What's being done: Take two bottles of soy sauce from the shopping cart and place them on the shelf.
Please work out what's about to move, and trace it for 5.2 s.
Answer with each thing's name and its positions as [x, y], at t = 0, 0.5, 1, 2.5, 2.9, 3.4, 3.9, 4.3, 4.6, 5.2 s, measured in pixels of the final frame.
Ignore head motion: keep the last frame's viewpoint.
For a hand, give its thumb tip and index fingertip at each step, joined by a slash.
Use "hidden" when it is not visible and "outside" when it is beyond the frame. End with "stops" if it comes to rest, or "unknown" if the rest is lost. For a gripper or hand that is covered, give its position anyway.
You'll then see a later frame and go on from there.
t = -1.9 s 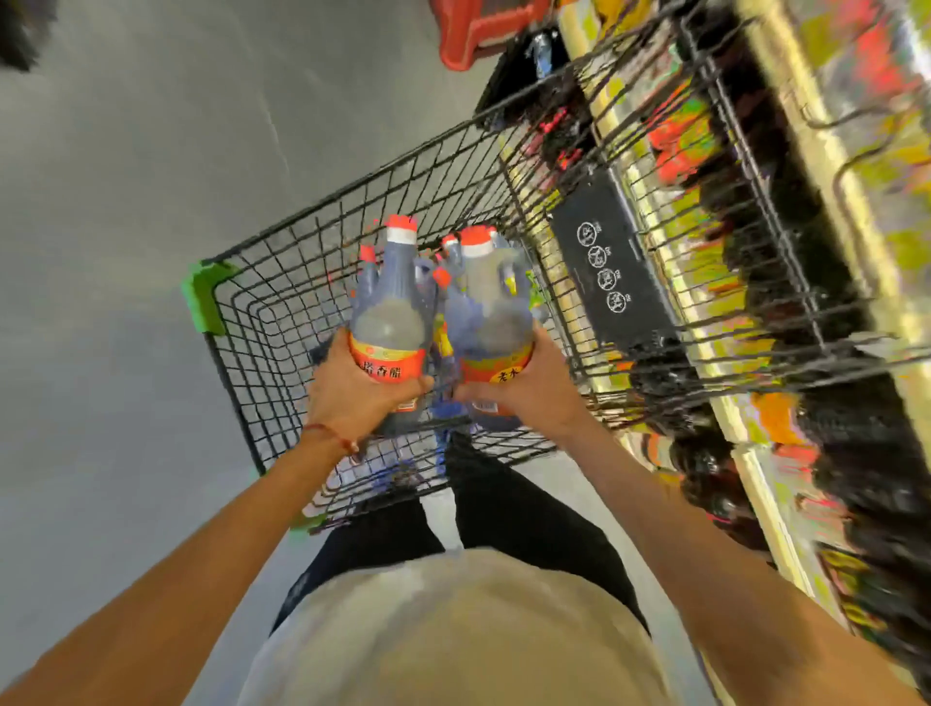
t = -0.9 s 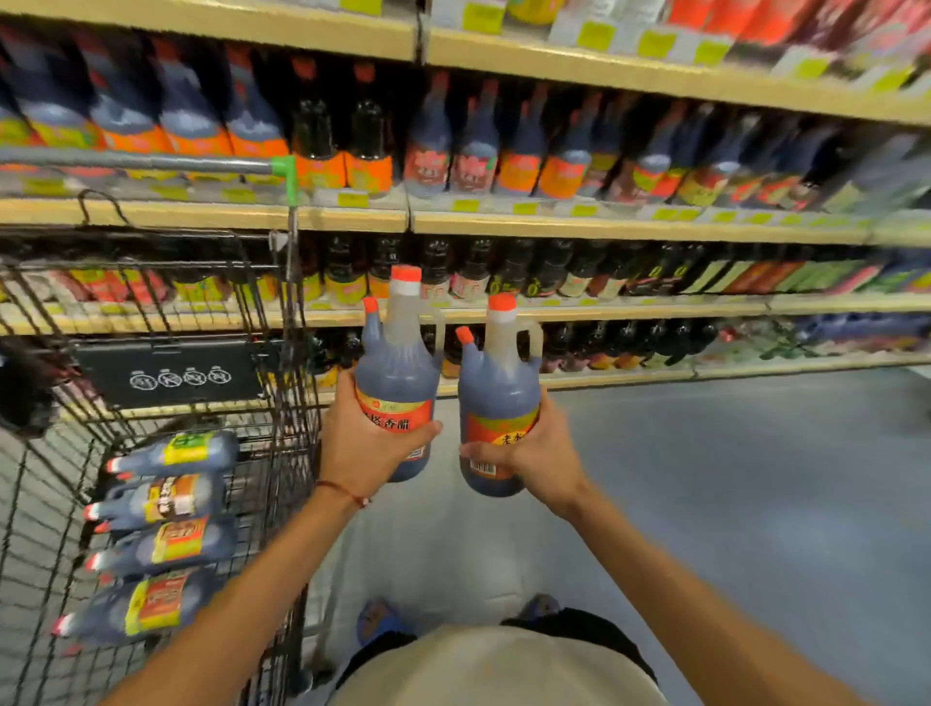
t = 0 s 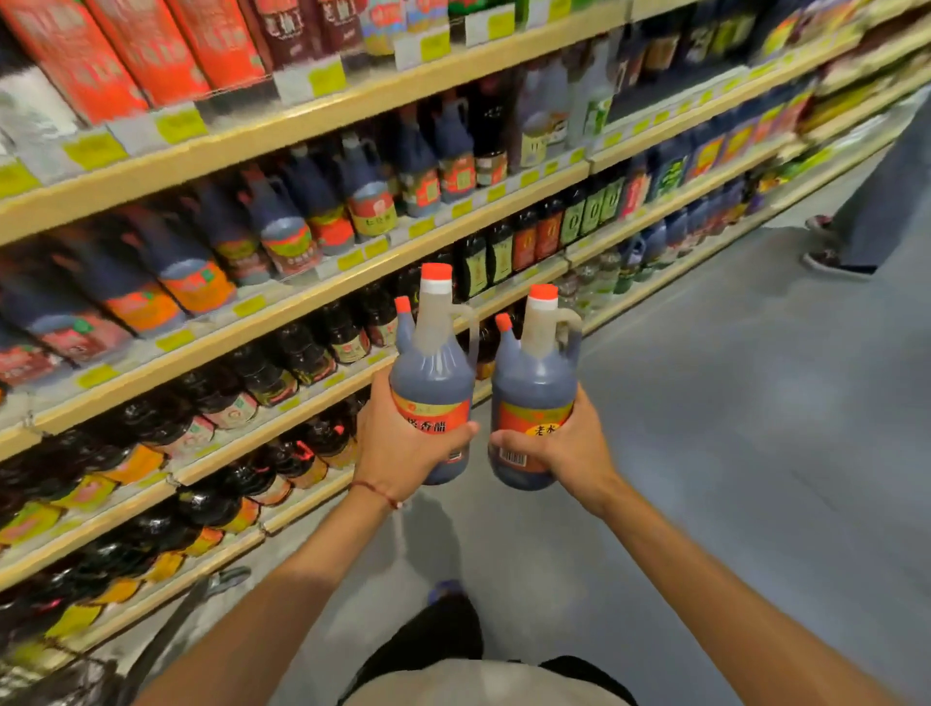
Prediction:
dark sauce jug with red label: [432, 386] [588, 241] [683, 165] [713, 82] [689, 82] [669, 66] [649, 78] [641, 80] [643, 89] [643, 89]
dark sauce jug with orange and olive label: [532, 393] [654, 257] [761, 160] [747, 67] [733, 64] [715, 52] [714, 55] [722, 53] [734, 49] [740, 52]
left hand: [475, 428]/[420, 371] [628, 261]/[580, 231] [725, 175]/[665, 162] [748, 66]/[695, 91] [715, 83]/[681, 76] [690, 68]/[665, 56] [675, 80]/[642, 81] [670, 88]/[636, 91] [698, 100]/[686, 79] [740, 90]/[727, 81]
right hand: [497, 443]/[533, 382] [623, 296]/[650, 260] [732, 198]/[741, 172] [742, 95]/[724, 82] [724, 97]/[720, 70] [703, 81]/[706, 52] [700, 84]/[707, 54] [710, 83]/[713, 53] [723, 82]/[720, 56] [747, 81]/[727, 59]

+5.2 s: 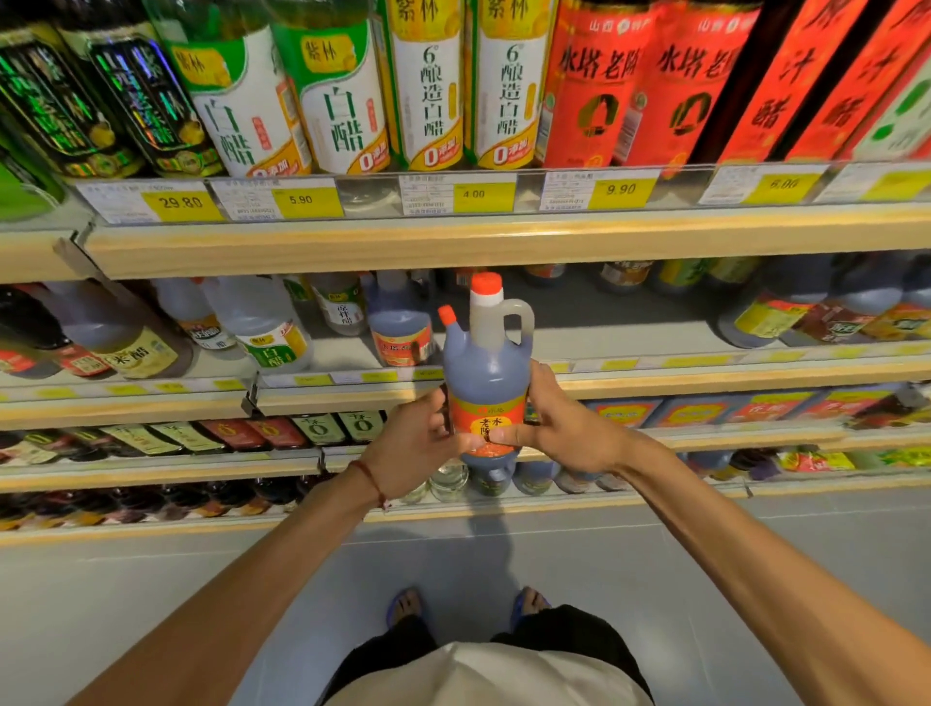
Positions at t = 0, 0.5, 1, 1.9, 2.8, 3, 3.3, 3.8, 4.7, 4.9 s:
dark sauce jug with orange and olive label: [487, 378] [535, 347] [490, 310] [479, 301] hidden hidden hidden hidden hidden hidden
left hand: [477, 439]/[474, 406] [505, 379]/[489, 335] [470, 347]/[463, 316] [473, 365]/[461, 333] outside outside outside outside outside outside
right hand: [494, 432]/[492, 367] [549, 371]/[556, 320] [490, 339]/[505, 324] [496, 369]/[492, 332] outside outside outside outside outside outside

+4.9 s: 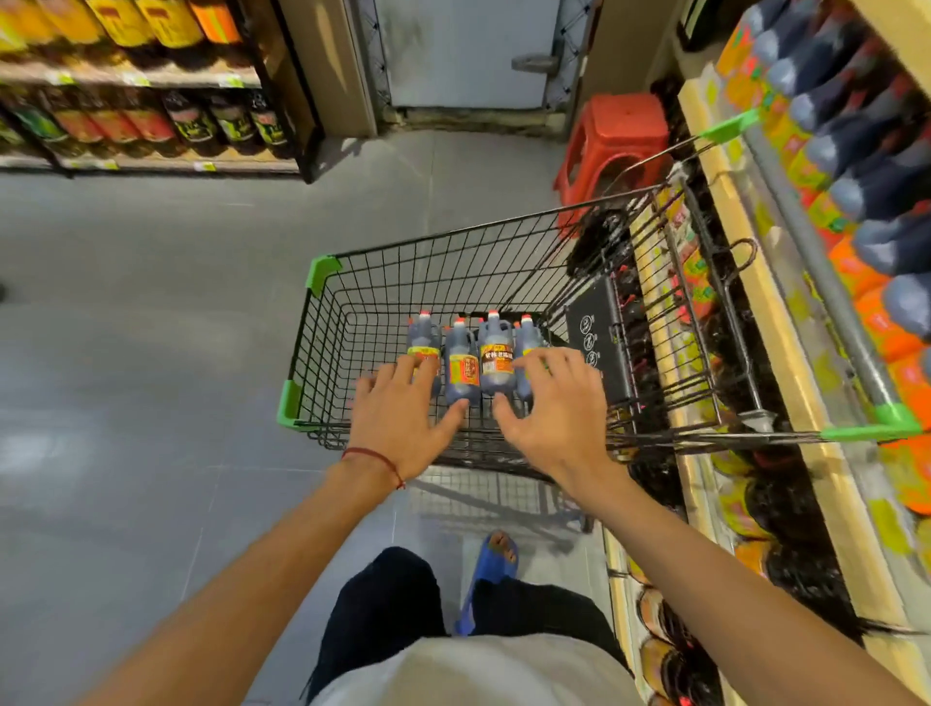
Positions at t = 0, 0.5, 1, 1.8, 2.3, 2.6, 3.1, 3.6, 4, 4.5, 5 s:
dark sauce jug with yellow and red label: [423, 349] [423, 349] [423, 349] [410, 355] [401, 359] [394, 351] [403, 309] [449, 311] [531, 388] outside outside
dark sauce jug with yellow and maroon label: [461, 362] [461, 362] [461, 362] [453, 362] [446, 366] [448, 366] [464, 337] [537, 350] [583, 479] outside outside
left hand: [461, 397]/[434, 369] [432, 330]/[415, 319] [431, 355]/[409, 349] [426, 361]/[394, 359] [418, 365]/[390, 360] [412, 358]/[385, 354] [420, 322]/[398, 305] [463, 344]/[452, 301] [527, 442]/[554, 370] outside/[619, 695] outside
right hand: [499, 390]/[519, 368] [458, 323]/[473, 316] [449, 349]/[463, 352] [442, 375]/[471, 361] [426, 379]/[456, 367] [426, 379]/[461, 366] [430, 349]/[473, 335] [486, 358]/[550, 350] [526, 465]/[615, 487] outside outside

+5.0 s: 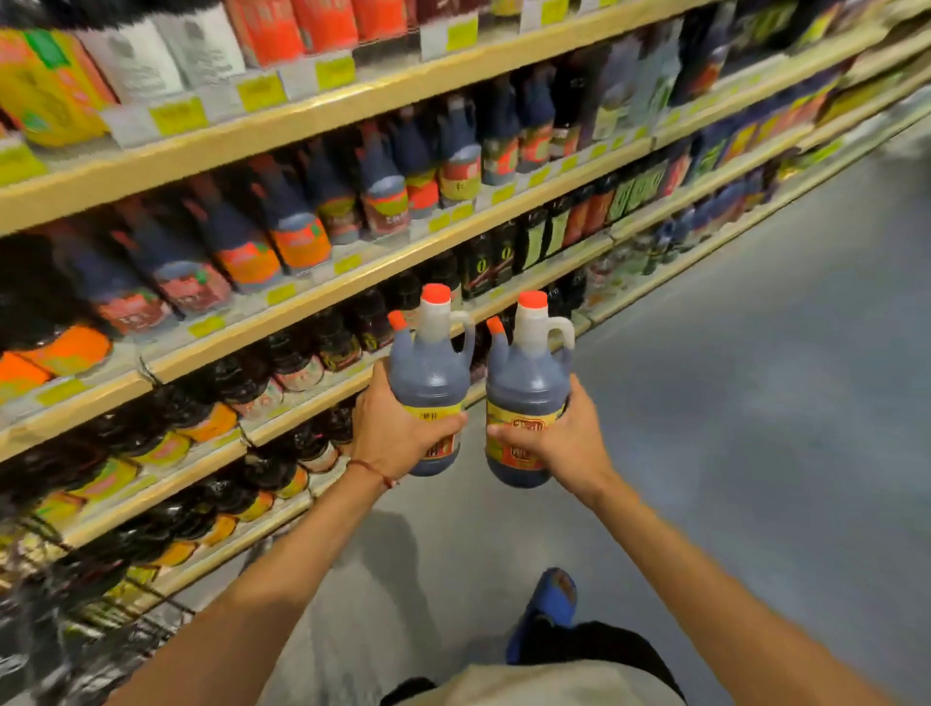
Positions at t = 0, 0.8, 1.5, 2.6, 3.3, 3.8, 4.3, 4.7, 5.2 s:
dark sauce jug with yellow and red label: [429, 386] [674, 168] [775, 99] [791, 46] [814, 31] [792, 26] [743, 50] stops
dark sauce jug with yellow and maroon label: [525, 395] [739, 179] [835, 100] [834, 40] [840, 21] [830, 10] [820, 18] [824, 17] [840, 17]
left hand: [479, 403]/[425, 354] [705, 179]/[679, 151] [808, 103]/[767, 92] [825, 42]/[781, 44] [838, 33]/[814, 20] [811, 28]/[801, 5] [778, 41]/[737, 51] [768, 61]/[740, 59] [832, 43]/[822, 28]
right hand: [506, 427]/[541, 371] [712, 200]/[739, 173] [817, 115]/[829, 101] [828, 60]/[824, 42] [835, 43]/[829, 22] [819, 27]/[825, 5] [806, 37]/[819, 9] [814, 37]/[819, 10] [837, 39]/[827, 17]

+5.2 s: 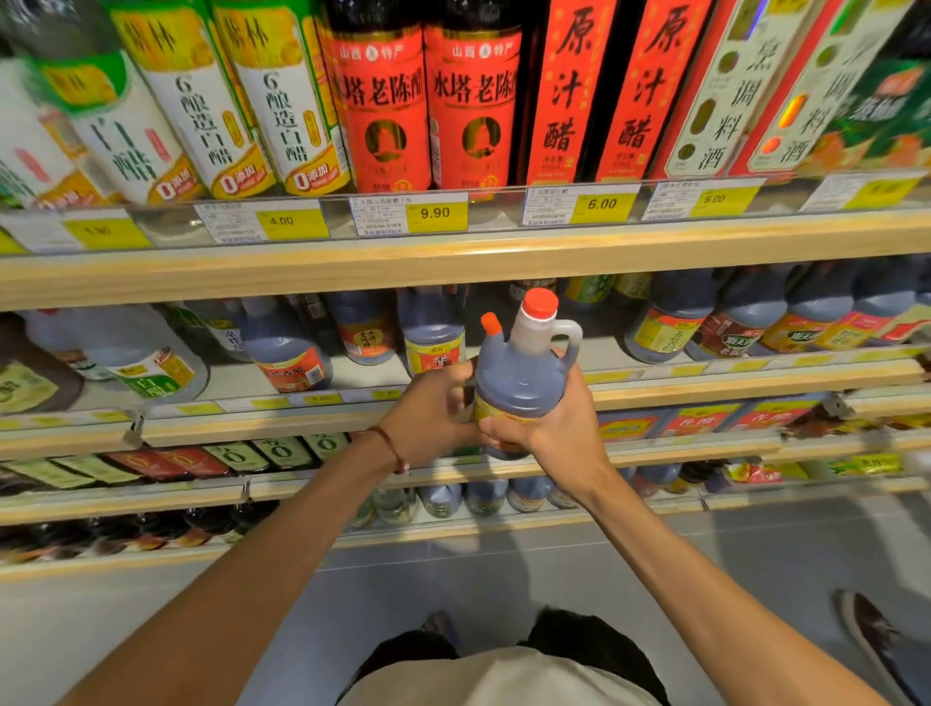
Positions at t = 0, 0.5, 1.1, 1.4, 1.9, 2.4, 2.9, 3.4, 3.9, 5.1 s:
dark sauce jug with yellow and maroon label: [519, 378] [585, 384] [538, 326] [519, 306] [510, 303] [515, 308] [515, 308] hidden hidden hidden
left hand: [494, 422]/[501, 376] [570, 428]/[556, 380] [507, 355]/[503, 323] [500, 338]/[487, 337] [497, 332]/[493, 345] [498, 397]/[477, 361] [339, 530]/[280, 515] outside outside outside
right hand: [490, 425]/[528, 356] [575, 437]/[592, 370] [544, 358]/[556, 324] [514, 339]/[534, 320] [525, 333]/[525, 291] [536, 398]/[526, 362] [365, 528]/[366, 472] outside outside outside

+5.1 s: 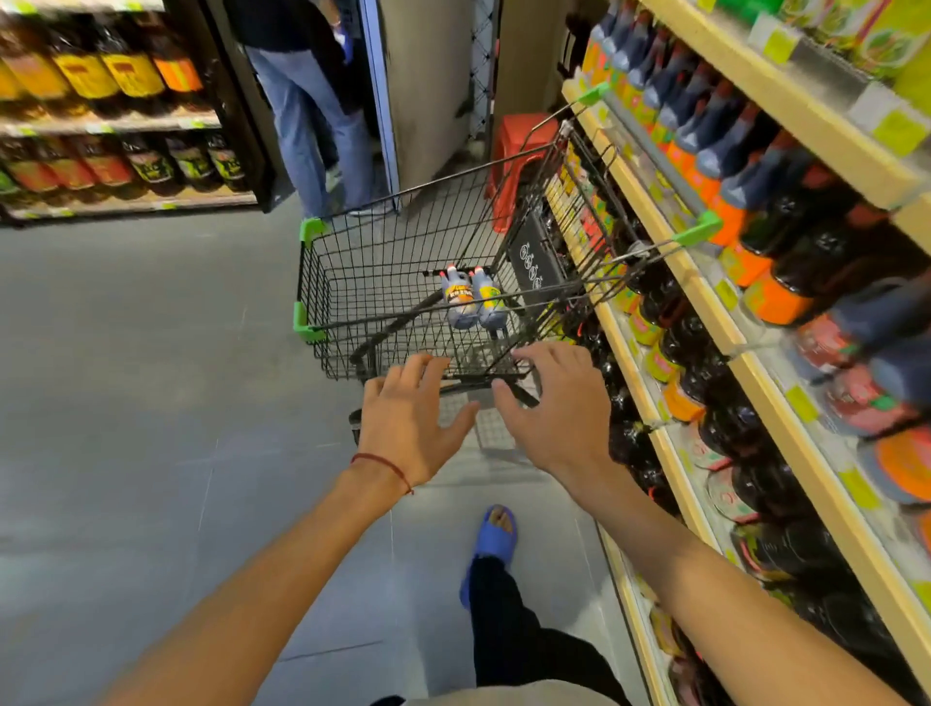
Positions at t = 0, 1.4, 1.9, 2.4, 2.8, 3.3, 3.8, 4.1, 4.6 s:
dark sauce jug with brown label: [460, 297] [460, 297] [458, 293] [457, 299] [441, 304] [440, 304] [435, 261] [434, 220] [471, 201]
dark sauce jug with yellow and green label: [489, 298] [489, 298] [489, 298] [486, 296] [477, 300] [477, 299] [479, 258] [482, 230] [517, 232]
left hand: [473, 402]/[445, 365] [454, 258]/[438, 264] [474, 291]/[449, 301] [474, 295]/[447, 301] [460, 299]/[431, 306] [457, 297]/[433, 306] [456, 256]/[426, 256] [456, 219]/[426, 215] [472, 214]/[463, 191]
right hand: [501, 379]/[516, 358] [483, 244]/[493, 252] [485, 291]/[493, 288] [484, 310]/[499, 299] [465, 308]/[489, 299] [467, 308]/[485, 301] [467, 261]/[485, 259] [469, 243]/[489, 229] [471, 230]/[525, 226]

